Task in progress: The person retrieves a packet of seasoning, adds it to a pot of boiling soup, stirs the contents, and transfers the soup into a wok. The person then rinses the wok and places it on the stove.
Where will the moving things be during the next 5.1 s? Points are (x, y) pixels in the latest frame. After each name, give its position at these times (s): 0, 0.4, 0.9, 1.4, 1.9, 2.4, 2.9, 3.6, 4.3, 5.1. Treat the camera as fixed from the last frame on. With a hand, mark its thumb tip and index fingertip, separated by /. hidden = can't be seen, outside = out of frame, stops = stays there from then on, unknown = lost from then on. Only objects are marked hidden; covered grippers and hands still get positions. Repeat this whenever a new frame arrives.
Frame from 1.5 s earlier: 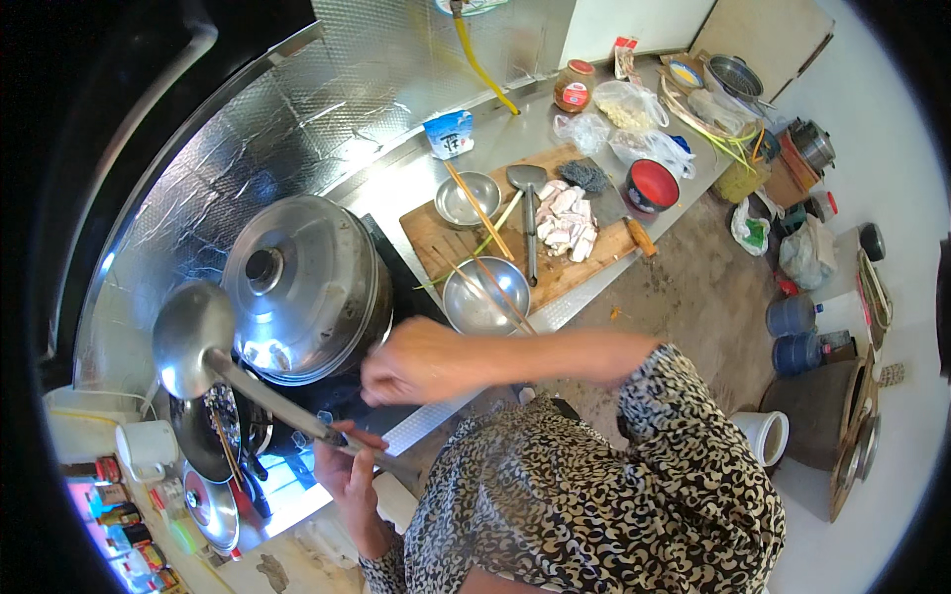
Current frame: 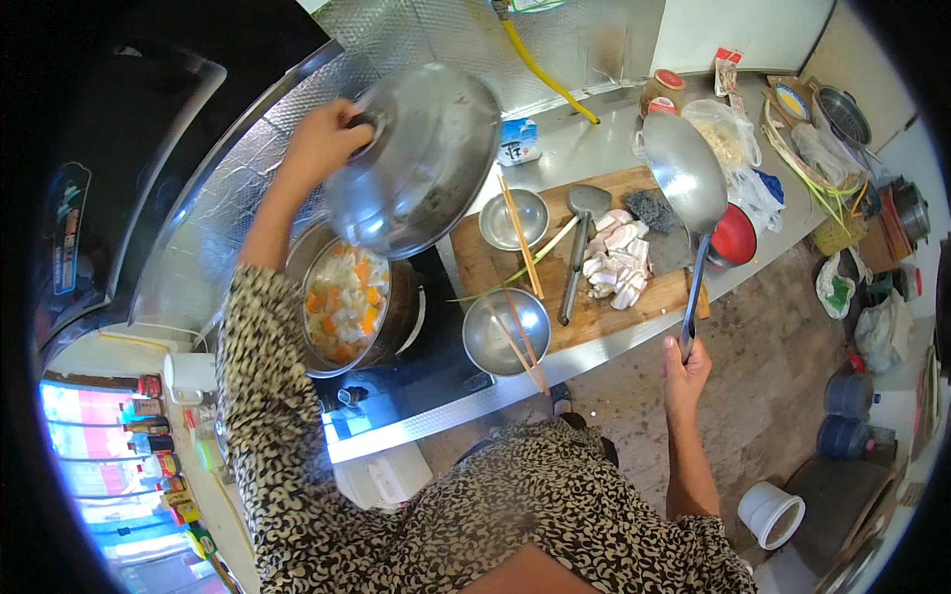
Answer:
steel ladle: (703, 235) (687, 267) (681, 259) (614, 188) (335, 298) (283, 309) (373, 259) (459, 261) (484, 250) (587, 307)
steel pot lid with black knob: (412, 160) (474, 186) (493, 205) (453, 223) stops
pair of wooden chopsticks: (257, 397) (257, 397) (257, 397) (257, 397) (257, 397) (261, 389) (247, 372) (269, 370) (293, 369) (477, 350)
left hand: (367, 133)/(356, 130) (446, 170)/(436, 163) (470, 183)/(464, 181) (448, 273)/(446, 243) (250, 444)/(252, 444) (268, 403)/(269, 405) (246, 411)/(245, 397) (289, 343)/(292, 342) (274, 421)/(271, 402) (500, 372)/(498, 359)
right hand: (668, 337)/(672, 354) (673, 360)/(677, 372) (671, 353)/(673, 361) (628, 323)/(630, 315) (396, 422)/(401, 412) (331, 425)/(335, 414) (407, 403)/(417, 396) (465, 409)/(477, 400) (481, 405)/(493, 394) (548, 446)/(558, 435)

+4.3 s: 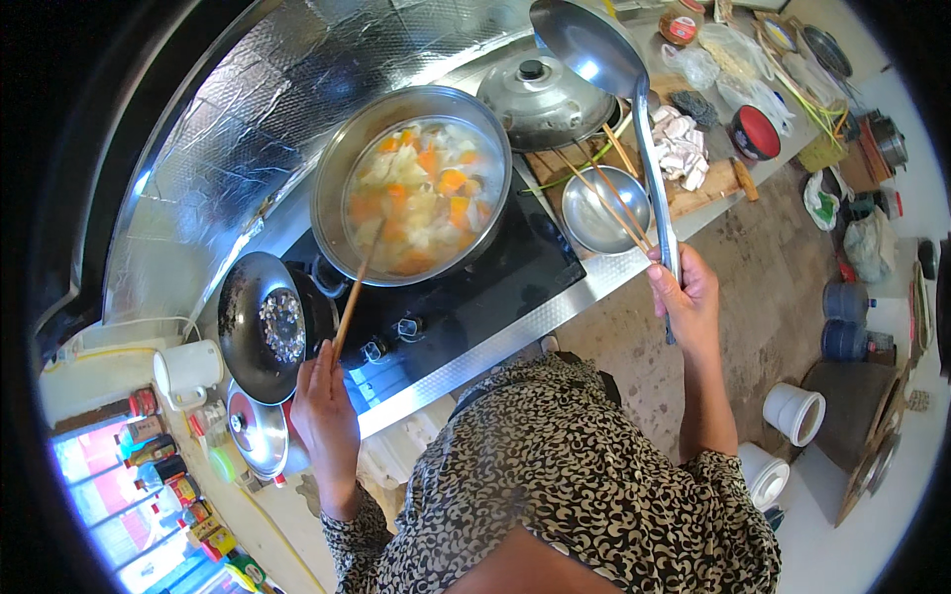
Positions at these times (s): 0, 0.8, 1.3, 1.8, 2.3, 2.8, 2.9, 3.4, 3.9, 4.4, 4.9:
steel ladle: (640, 98) (723, 162) (720, 162) (694, 142) (476, 111) (437, 117) (453, 149) (386, 155) (258, 160) (285, 192) (341, 112)
pair of wooden chopsticks: (358, 285) (581, 232) (587, 213) (595, 227) stops
black wok: (263, 327) (263, 327) (263, 327) (263, 327) (263, 327) (265, 328) (261, 326) (223, 331) (240, 260) (282, 192) (301, 162)
left hand: (335, 371)/(328, 343) (600, 258)/(592, 246) (619, 243)/(607, 229) (584, 310)/(584, 284) (321, 405)/(342, 394) (313, 363)/(319, 364) (308, 366)/(313, 370) (286, 404)/(292, 411) (310, 388)/(313, 386) (343, 344)/(346, 341) (355, 328)/(349, 330)
right hand: (650, 265)/(649, 256) (705, 306)/(704, 297) (708, 301)/(708, 293) (691, 297)/(692, 280) (561, 271)/(564, 259) (532, 278)/(530, 263) (539, 284)/(541, 269) (500, 283)/(501, 258) (385, 219)/(394, 188) (453, 224)/(434, 184) (505, 177)/(490, 130)

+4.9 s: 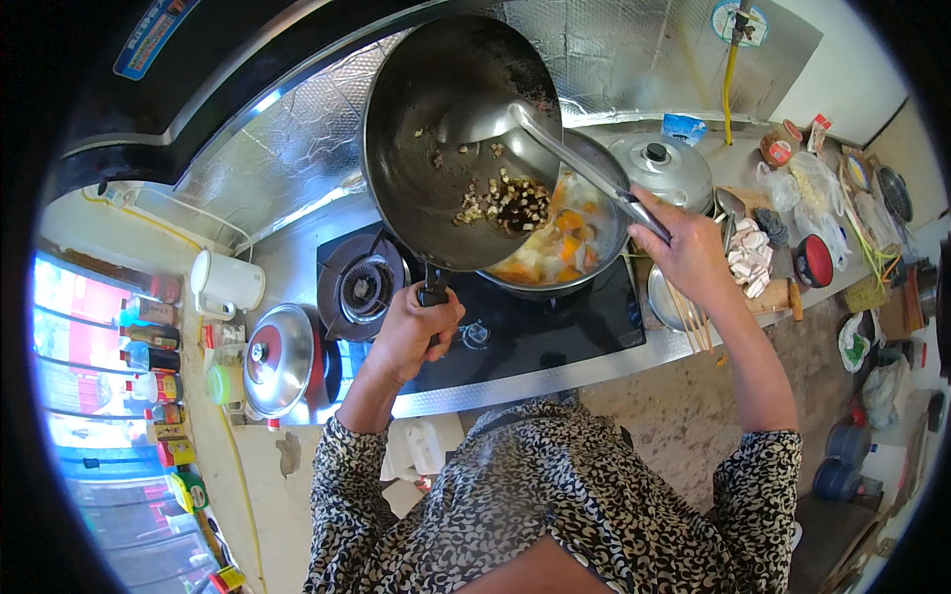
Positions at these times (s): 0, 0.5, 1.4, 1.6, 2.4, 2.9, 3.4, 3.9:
steel ladle: (525, 120) (560, 199) (609, 182) (609, 207) (538, 237) (551, 233) (564, 157) (477, 171)
black wok: (462, 144) (487, 138) (458, 141) (416, 145) (358, 201) (352, 200) (401, 192) (440, 201)
left hand: (461, 306)/(452, 307) (459, 302)/(451, 306) (452, 313)/(443, 318) (443, 316)/(437, 318) (404, 342)/(407, 345) (402, 337)/(405, 340) (442, 326)/(445, 329) (469, 335)/(475, 340)
right hand: (636, 231)/(637, 189) (677, 287)/(675, 250) (696, 269)/(689, 241) (680, 276)/(670, 254) (590, 277)/(581, 253) (620, 267)/(598, 255) (679, 211)/(643, 187) (541, 220)/(536, 187)

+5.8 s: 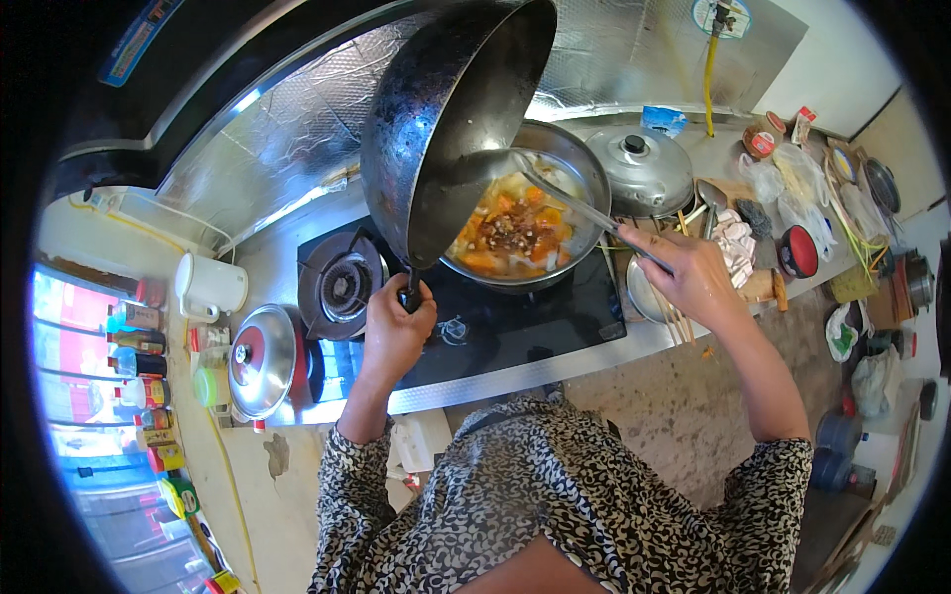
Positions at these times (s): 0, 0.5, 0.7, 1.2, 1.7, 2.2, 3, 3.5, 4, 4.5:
steel ladle: (525, 168) (516, 181) (568, 188) (504, 228) (507, 245) (506, 241) (547, 168) (456, 167) (430, 138) (472, 151)
black wok: (458, 126) (443, 136) (403, 136) (331, 198) (318, 229) (319, 220) (343, 199) (389, 200) (368, 206) (367, 182)
left hand: (431, 298)/(427, 301) (429, 308)/(423, 310) (416, 310)/(411, 311) (374, 342)/(378, 338) (360, 363)/(366, 356) (360, 357)/(366, 350) (387, 329)/(392, 326) (427, 332)/(434, 330) (409, 336)/(414, 331) (397, 317)/(402, 314)
right hand: (645, 263)/(623, 225) (652, 274)/(626, 241) (670, 269)/(651, 232) (581, 266)/(569, 246) (575, 279)/(564, 257) (570, 275)/(560, 255) (659, 213)/(636, 196) (539, 197)/(529, 179) (563, 189)/(537, 151) (608, 197)/(575, 162)

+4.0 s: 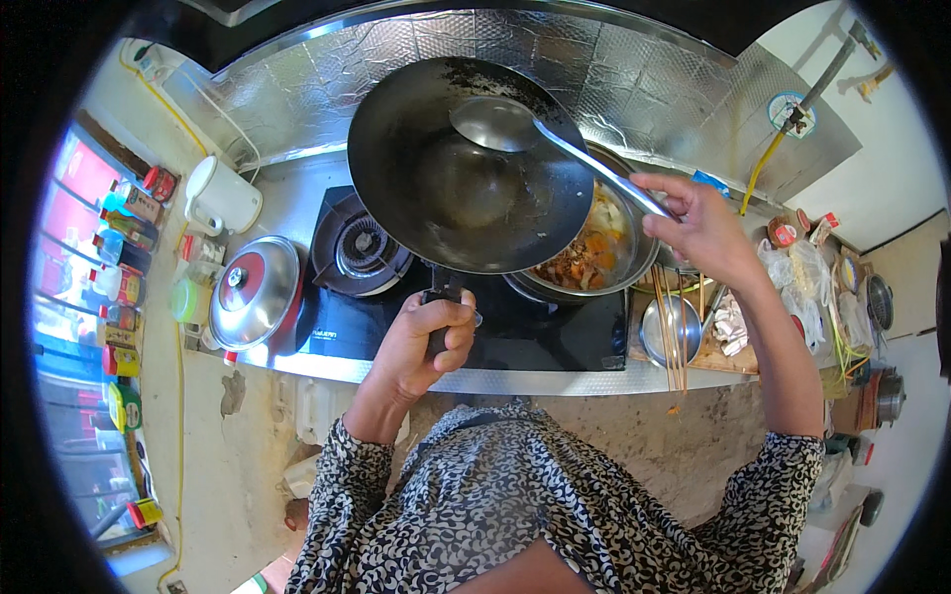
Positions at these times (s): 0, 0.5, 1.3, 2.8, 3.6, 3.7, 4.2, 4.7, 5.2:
steel ladle: (542, 129) (575, 157) (628, 158) (564, 236) (620, 195) (627, 207) (602, 256) (594, 241) (628, 218)
black wok: (470, 166) (477, 144) (514, 126) (403, 177) (396, 180) (395, 181) (402, 183) (400, 180) (406, 173)
left hand: (466, 307)/(471, 304) (460, 285)/(463, 284) (472, 274)/(471, 273) (398, 326)/(406, 317) (391, 330)/(398, 322) (392, 331)/(398, 323) (393, 331)/(402, 323) (388, 322)/(403, 315) (391, 314)/(406, 307)
right hand: (646, 221)/(631, 179) (678, 241)/(660, 201) (702, 222)/(689, 185) (614, 291)/(606, 268) (666, 264)/(653, 235) (667, 260)/(657, 237) (661, 285)/(646, 271) (662, 288)/(647, 272) (686, 282)/(677, 254)

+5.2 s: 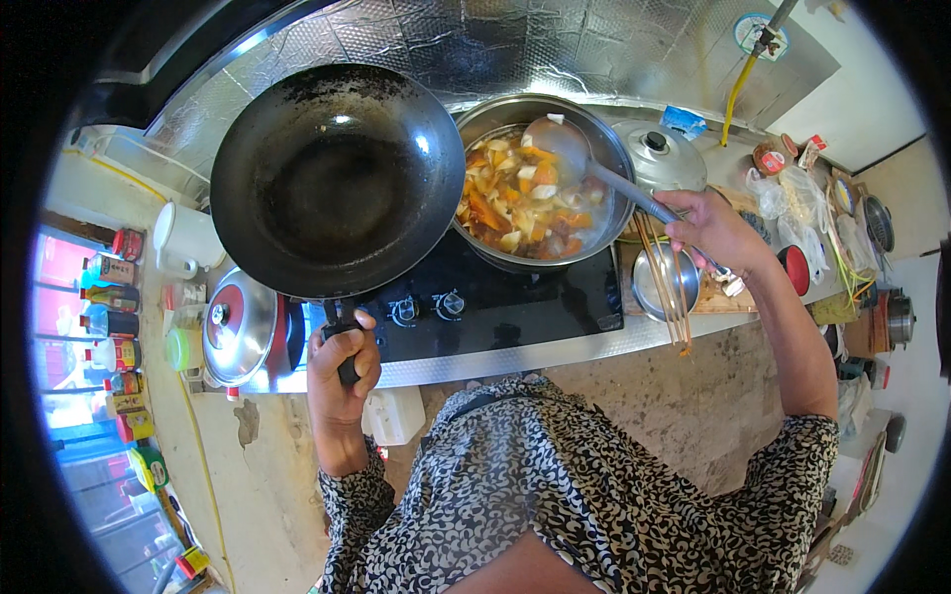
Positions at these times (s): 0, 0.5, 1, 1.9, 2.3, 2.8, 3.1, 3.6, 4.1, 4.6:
steel ladle: (594, 171) (606, 158) (586, 207) (606, 156) (507, 112) (332, 108) (395, 139) (419, 141) (494, 94) (592, 98)
black wok: (336, 181) (335, 183) (352, 176) (363, 172) (388, 175) (332, 220) (307, 236) (332, 209) (385, 145) (478, 90)
left hand: (354, 331)/(368, 320) (354, 333)/(366, 323) (364, 334)/(378, 325) (380, 329)/(397, 320) (392, 332)/(416, 325) (342, 367)/(366, 365) (322, 378)/(342, 377) (330, 363)/(349, 362) (357, 322)/(371, 314) (422, 281)/(426, 272)
right hand: (670, 231)/(656, 201) (689, 225)/(675, 191) (662, 248)/(647, 235) (722, 217)/(697, 203) (635, 158)/(614, 141) (537, 140)/(483, 110) (584, 135)/(515, 107) (628, 145)/(574, 116) (662, 160)/(631, 123) (703, 190)/(686, 153)

